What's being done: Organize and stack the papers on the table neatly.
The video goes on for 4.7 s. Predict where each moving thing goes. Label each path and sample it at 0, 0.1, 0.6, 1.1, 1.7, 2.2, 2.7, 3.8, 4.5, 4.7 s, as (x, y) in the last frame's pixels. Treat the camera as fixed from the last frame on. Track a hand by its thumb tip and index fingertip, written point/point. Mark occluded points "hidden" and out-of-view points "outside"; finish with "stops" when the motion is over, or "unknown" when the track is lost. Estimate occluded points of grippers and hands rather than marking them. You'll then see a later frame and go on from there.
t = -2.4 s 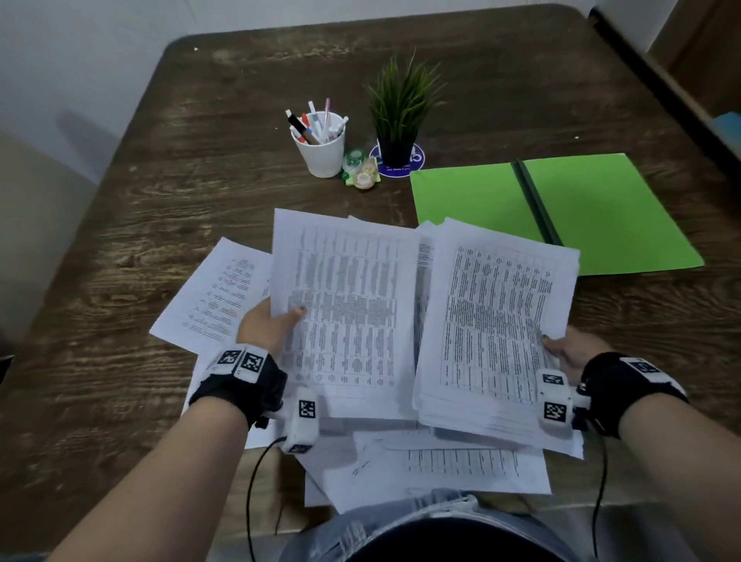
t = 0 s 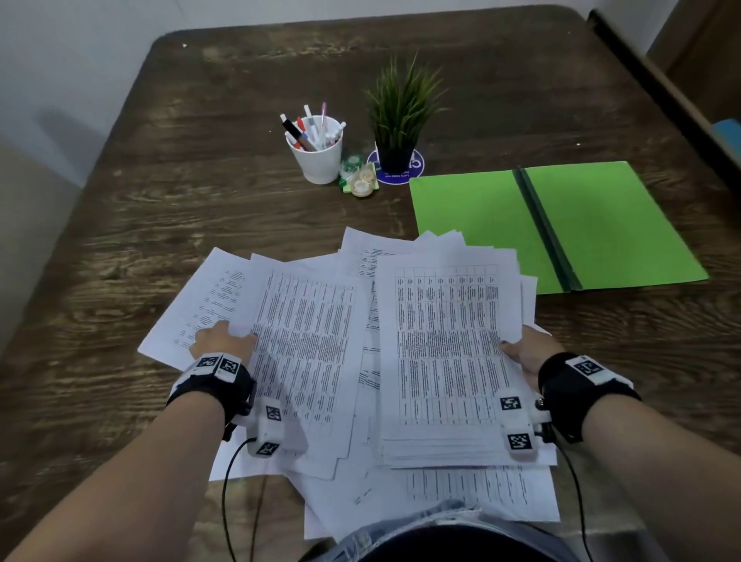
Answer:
thick stack of printed papers: (452, 351) (452, 353) (451, 352) (450, 343) (402, 340) (401, 337) (467, 343) (465, 344) (503, 348) (517, 348)
printed table sheets: (303, 353) (306, 356) (307, 349) (300, 299) hidden hidden hidden hidden hidden hidden
printed table sheets: (203, 307) (203, 307) (203, 307) (203, 307) (203, 307) (203, 307) (204, 284) (243, 299) (279, 192) (340, 158)
left hand: (250, 336)/(229, 333) (259, 339)/(236, 332) (255, 330)/(243, 329) (239, 286)/(230, 274) (336, 317)/(316, 304) (343, 331)/(320, 307) (291, 301)/(303, 282) (245, 265)/(244, 259) (263, 122)/(246, 124) (326, 83)/(304, 85)
right hand: (497, 343)/(500, 338) (497, 347)/(500, 338) (500, 352)/(505, 337) (497, 337)/(506, 335) (474, 330)/(469, 311) (452, 331)/(455, 320) (517, 338)/(522, 331) (514, 336)/(521, 332) (553, 351)/(555, 340) (565, 351)/(564, 339)

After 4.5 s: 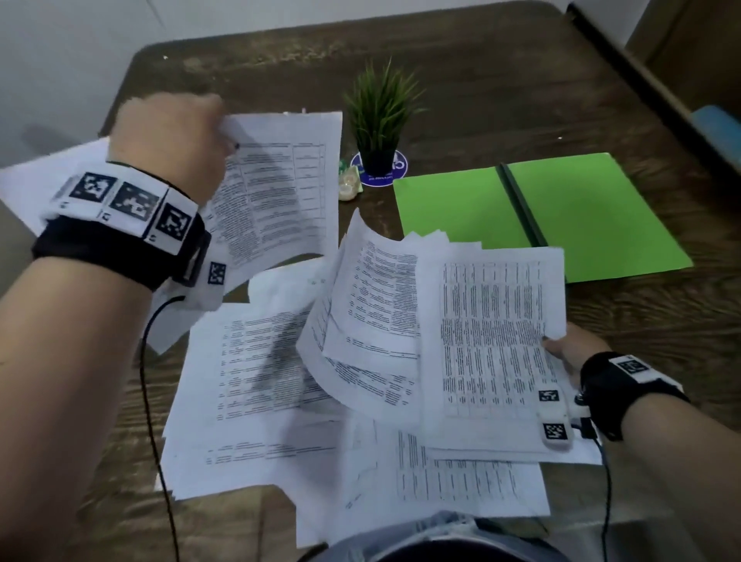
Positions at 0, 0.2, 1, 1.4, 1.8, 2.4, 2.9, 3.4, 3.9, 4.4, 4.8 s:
thick stack of printed papers: (493, 345) (506, 345) (520, 349) (513, 352) (515, 348) (509, 345) (485, 337) (478, 329) (391, 342) (396, 358) (451, 360)
printed table sheets: (249, 203) (306, 167) (418, 301) (416, 291) (402, 295) (387, 328) (305, 332) (327, 326) hidden hidden hidden
left hand: (231, 134)/(214, 137) (290, 92)/(268, 95) (403, 265)/(402, 258) (395, 266)/(396, 250) (372, 259)/(378, 249) (358, 294)/(352, 280) (276, 295)/(266, 291) (257, 268)/(258, 253) (315, 309)/(293, 295) (324, 329)/(316, 320) (325, 344)/(322, 344)
right hand: (542, 346)/(544, 335) (553, 346)/(553, 333) (572, 344)/(567, 332) (564, 341)/(560, 332) (561, 341)/(556, 330) (553, 343)/(554, 335) (532, 328)/(538, 321) (485, 317)/(493, 306) (464, 338)/(449, 322) (453, 342)/(451, 331) (497, 352)/(497, 341)

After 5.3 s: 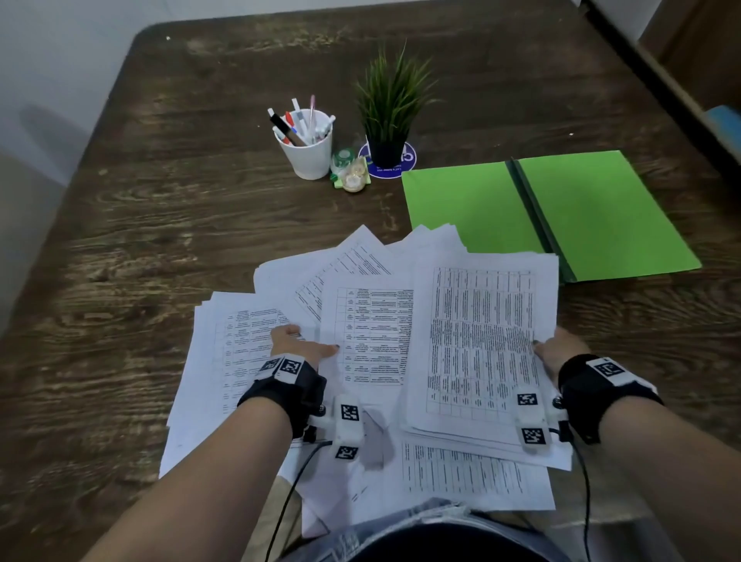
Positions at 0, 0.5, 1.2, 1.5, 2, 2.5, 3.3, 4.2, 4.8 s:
thick stack of printed papers: (482, 345) (490, 344) (504, 340) (509, 337) (503, 348) (498, 351) (502, 345) (413, 324) (410, 349)
printed table sheets: (370, 338) (364, 339) (358, 326) (338, 336) (369, 335) (382, 354) (349, 313) hidden hidden
left hand: (337, 345)/(300, 333) (266, 311)/(259, 301) (276, 316)/(270, 312) (257, 282)/(268, 269) (353, 282)/(350, 245) (386, 314)/(420, 267) (339, 261)/(345, 258) (335, 293)/(331, 287) (338, 337)/(331, 327)
right hand: (538, 349)/(542, 341) (536, 341)/(544, 338) (552, 347)/(554, 336) (558, 337)/(561, 327) (549, 343)/(554, 335) (548, 345)/(551, 336) (552, 347)/(554, 338) (480, 332)/(476, 313) (459, 338)/(463, 327)

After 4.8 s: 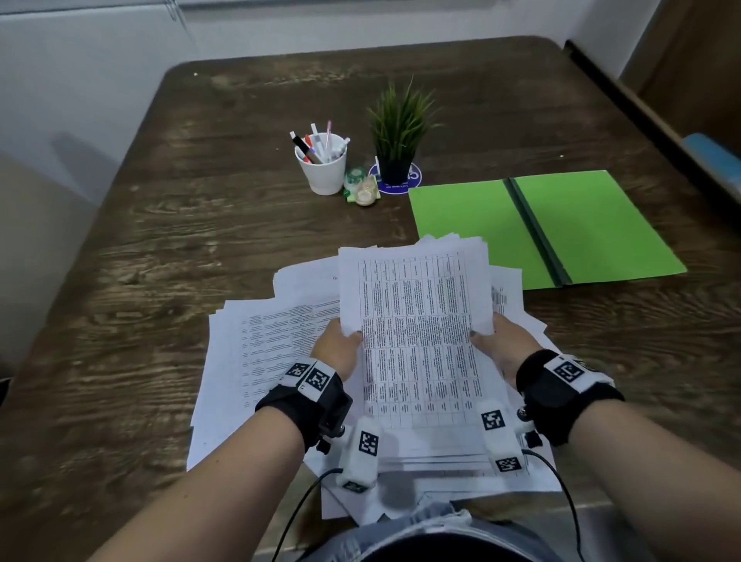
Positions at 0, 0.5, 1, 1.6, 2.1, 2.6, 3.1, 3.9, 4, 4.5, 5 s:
thick stack of printed papers: (421, 341) (475, 344) (489, 343) (489, 343) (489, 342) (488, 344) (488, 343) (488, 344) (488, 344) (488, 343) (494, 337)
printed table sheets: (272, 348) (323, 352) (316, 345) (320, 360) (302, 378) (310, 371) (306, 393) (309, 409) (309, 409) (305, 410) (304, 328)
left hand: (356, 328)/(349, 321) (320, 323)/(322, 311) (297, 325)/(280, 297) (291, 325)/(292, 310) (289, 334)/(286, 320) (296, 328)/(295, 311) (294, 333)/(303, 336) (300, 362)/(299, 332) (300, 363)/(298, 335) (294, 352)/(295, 337) (251, 299)/(256, 289)
right hand: (466, 330)/(470, 323) (516, 335)/(523, 330) (532, 335)/(543, 334) (534, 331)/(544, 330) (535, 333)/(543, 333) (533, 334)/(545, 331) (535, 333)/(544, 334) (536, 334)/(546, 335) (535, 333)/(546, 335) (533, 337)/(542, 334) (539, 339)/(544, 332)

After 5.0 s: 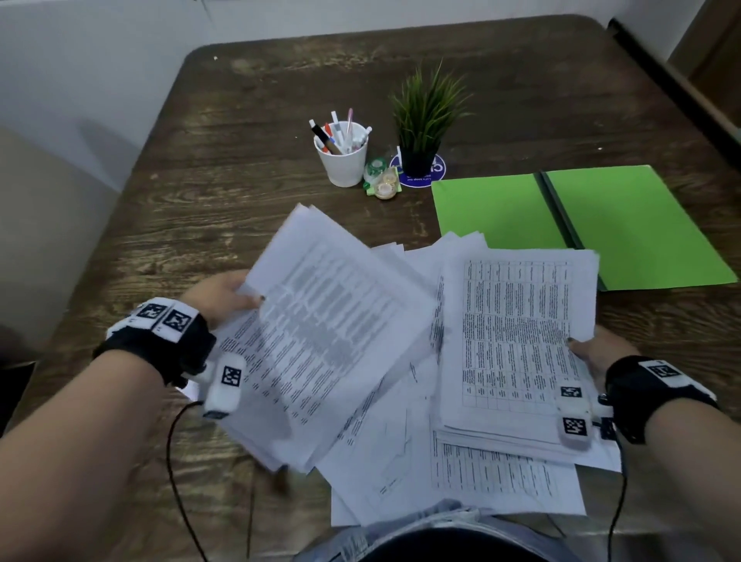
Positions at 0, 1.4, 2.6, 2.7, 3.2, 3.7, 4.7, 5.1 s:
thick stack of printed papers: (516, 343) (461, 334) (512, 334) (511, 334) (513, 334) (525, 324) (462, 326) (464, 322)
printed table sheets: (354, 282) (354, 282) (367, 351) (371, 351) (381, 343) (401, 282) hidden hidden
left hand: (265, 298)/(270, 287) (401, 342)/(372, 312) (326, 337)/(292, 326) (327, 341)/(292, 327) (322, 320)/(317, 320) (326, 269)/(320, 243) (391, 294)/(371, 280) (404, 316)/(385, 301)
right hand: (565, 348)/(571, 340) (543, 300)/(527, 316) (572, 336)/(575, 327) (573, 337)/(575, 325) (572, 328)/(578, 325) (579, 321)/(587, 315) (518, 325)/(508, 304) (547, 282)/(523, 311)

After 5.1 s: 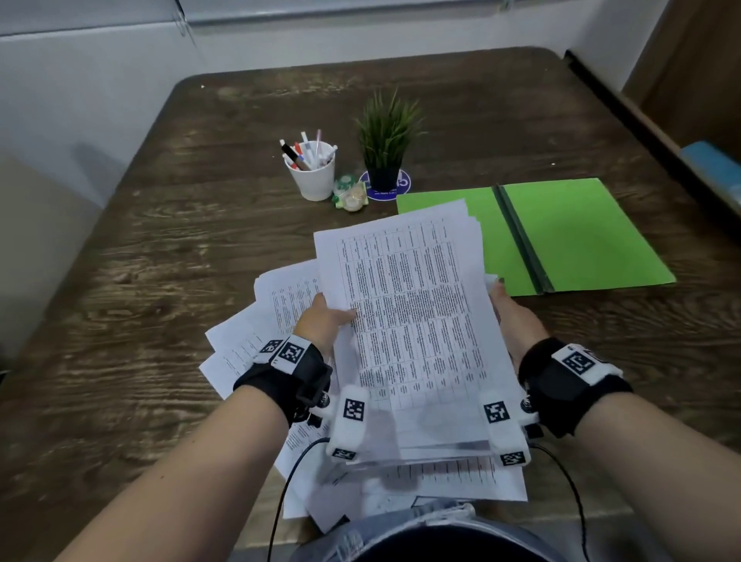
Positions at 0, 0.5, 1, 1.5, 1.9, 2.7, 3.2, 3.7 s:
thick stack of printed papers: (411, 319) (433, 336) (449, 329) (448, 329) (454, 324) (430, 323) (464, 342) (487, 341)
printed table sheets: (289, 292) (289, 292) (301, 293) (305, 285) (276, 237) hidden hidden hidden
left hand: (355, 314)/(340, 301) (325, 337)/(321, 326) (287, 332)/(248, 330) (273, 317)/(263, 322) (236, 261)/(238, 254) (373, 308)/(350, 285) (388, 337)/(387, 322) (398, 314)/(366, 310)
right hand: (481, 278)/(469, 309) (479, 331)/(477, 323) (501, 327)/(505, 323) (500, 328)/(506, 324) (500, 325)/(508, 324) (498, 315)/(481, 312) (512, 337)/(510, 325) (538, 345)/(543, 337)

